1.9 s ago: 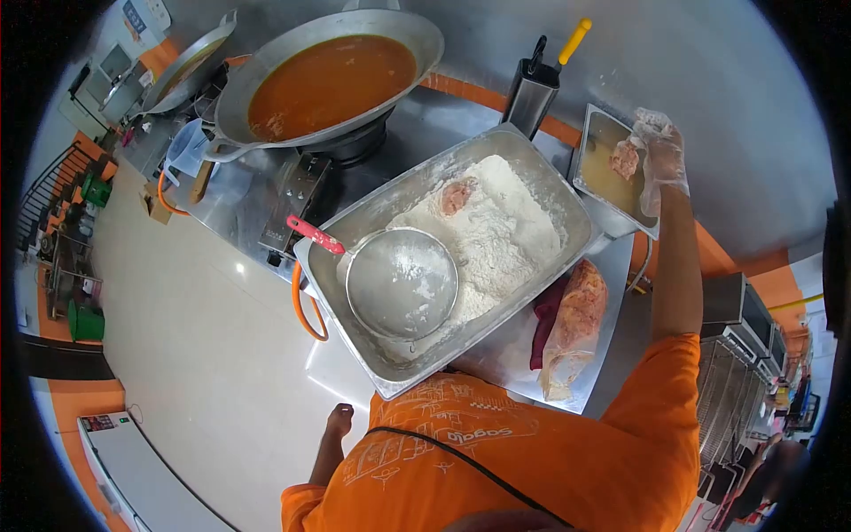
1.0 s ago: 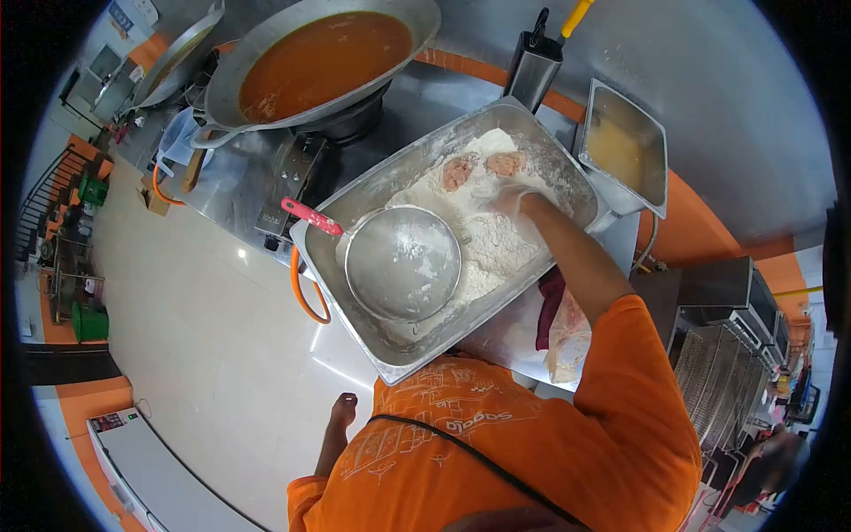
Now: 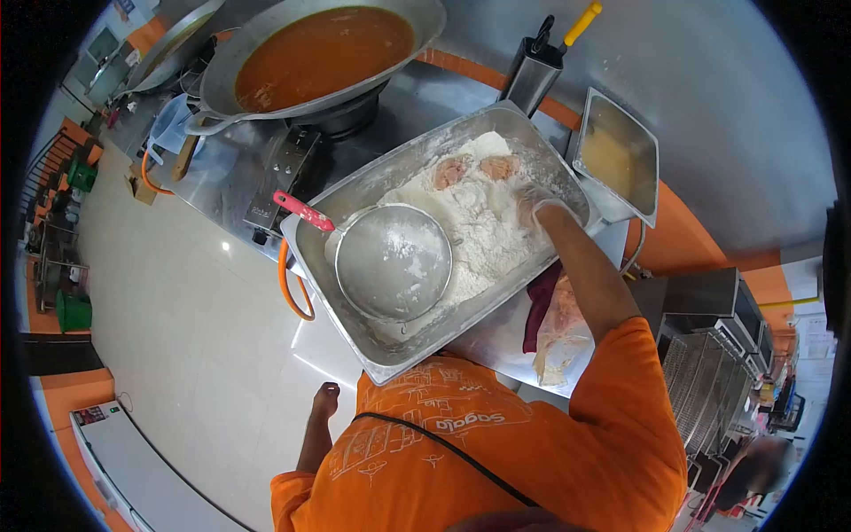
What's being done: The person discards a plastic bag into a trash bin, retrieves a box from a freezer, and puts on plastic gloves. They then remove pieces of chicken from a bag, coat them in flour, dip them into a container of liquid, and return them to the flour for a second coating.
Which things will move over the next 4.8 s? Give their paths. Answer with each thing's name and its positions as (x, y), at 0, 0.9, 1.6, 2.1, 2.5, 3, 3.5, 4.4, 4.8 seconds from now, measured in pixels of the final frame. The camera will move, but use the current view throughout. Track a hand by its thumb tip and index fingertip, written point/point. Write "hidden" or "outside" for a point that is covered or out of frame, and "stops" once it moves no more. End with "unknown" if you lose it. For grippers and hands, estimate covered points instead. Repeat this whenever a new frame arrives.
ragged raw chicken piece: (524, 206) (488, 192) (485, 192) (483, 199) (485, 204) (478, 196) (464, 199) (515, 204) (509, 200)
right hand: (519, 214)/(520, 207) (493, 208)/(496, 188) (502, 196)/(503, 174) (500, 197)/(505, 187) (497, 203)/(504, 197) (481, 203)/(483, 187) (463, 208)/(465, 184) (518, 212)/(516, 186) (511, 195)/(509, 186)

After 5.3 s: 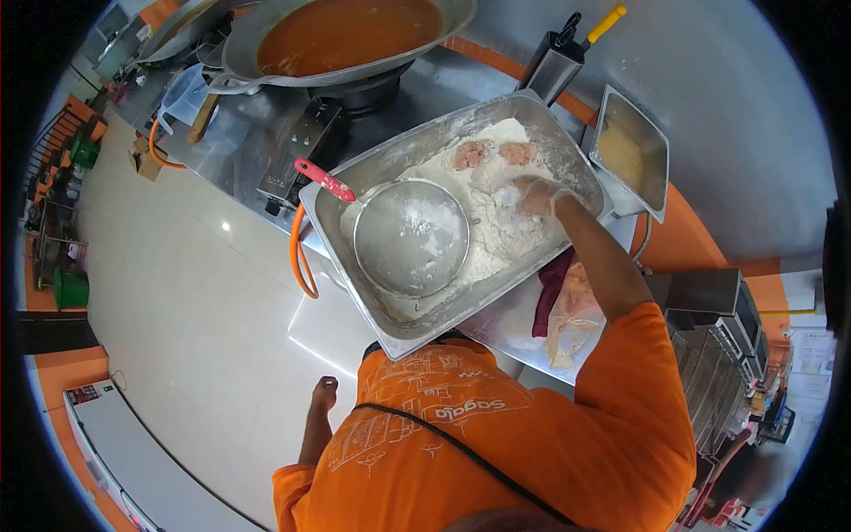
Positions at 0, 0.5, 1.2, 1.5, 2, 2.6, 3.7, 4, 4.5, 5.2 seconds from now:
ragged raw chicken piece: (508, 198) (486, 180) (514, 161) (544, 157) (573, 168) (625, 160) hidden hidden hidden (617, 169)
right hand: (518, 199)/(515, 183) (485, 182)/(486, 174) (526, 166)/(530, 151) (547, 176)/(556, 155) (587, 160)/(577, 156) (630, 157)/(629, 156) (621, 164)/(625, 161) (619, 161)/(623, 158) (628, 171)/(630, 164) (617, 166)/(619, 167)

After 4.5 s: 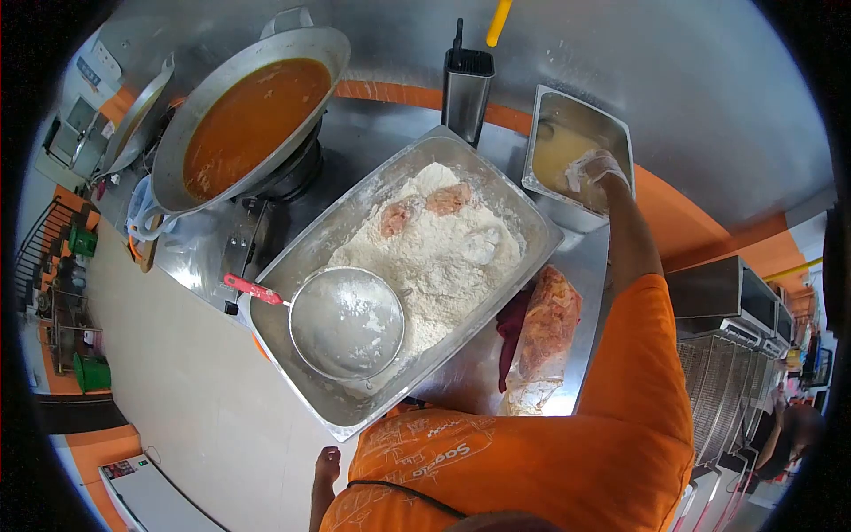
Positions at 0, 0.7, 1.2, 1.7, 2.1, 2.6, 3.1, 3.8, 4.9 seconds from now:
ragged raw chicken piece: hidden (567, 183) (567, 181) (586, 154) (599, 144) (599, 137) (601, 136) (598, 140) (434, 223)
right hand: (587, 176)/(587, 167) (564, 180)/(570, 179) (586, 166)/(583, 163) (611, 146)/(607, 137) (633, 134)/(620, 119) (632, 121)/(623, 111) (637, 127)/(628, 114) (631, 130)/(618, 117) (470, 201)/(468, 194)

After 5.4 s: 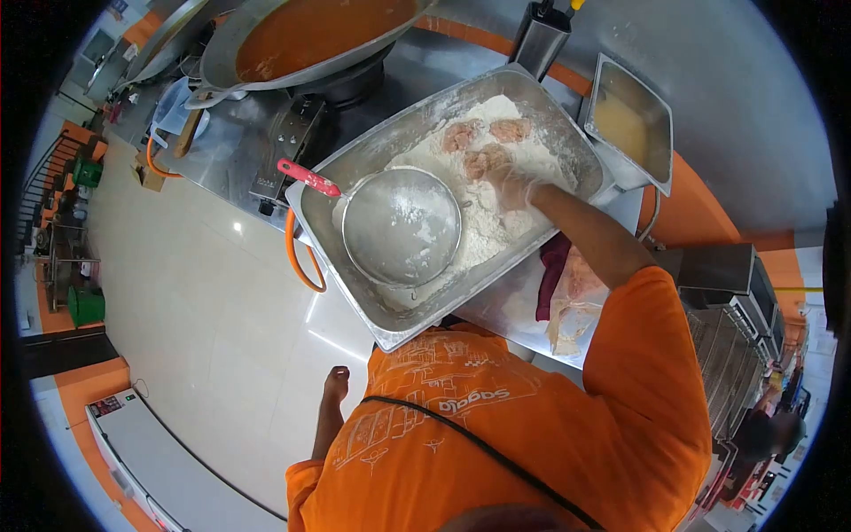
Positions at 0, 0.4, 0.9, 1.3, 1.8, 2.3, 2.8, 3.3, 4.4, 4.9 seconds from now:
flour-covered chicken piece: (528, 173) (522, 169) (530, 187) (529, 182) (502, 170) (513, 152) (499, 207) (519, 189) (518, 194) (474, 203)
right hand: (501, 203)/(493, 177) (517, 186)/(519, 154) (537, 199)/(529, 174) (522, 179)/(520, 163) (498, 183)/(496, 160) (505, 157)/(507, 151) (504, 215)/(502, 199) (532, 185)/(527, 163) (534, 179)/(534, 168) (472, 225)/(452, 188)

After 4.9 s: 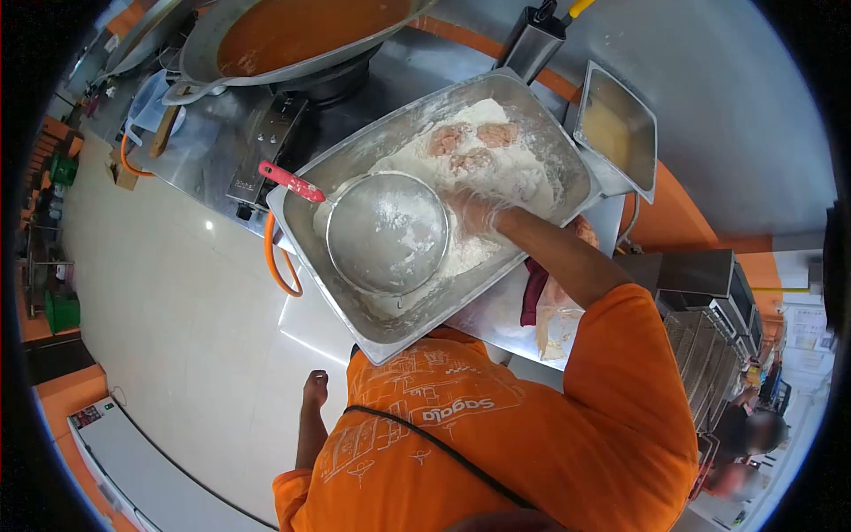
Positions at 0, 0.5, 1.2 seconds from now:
flour-covered chicken piece: (460, 209) (491, 185) (501, 170)
right hand: (459, 232)/(438, 193) (498, 200)/(488, 169) (502, 178)/(495, 151)

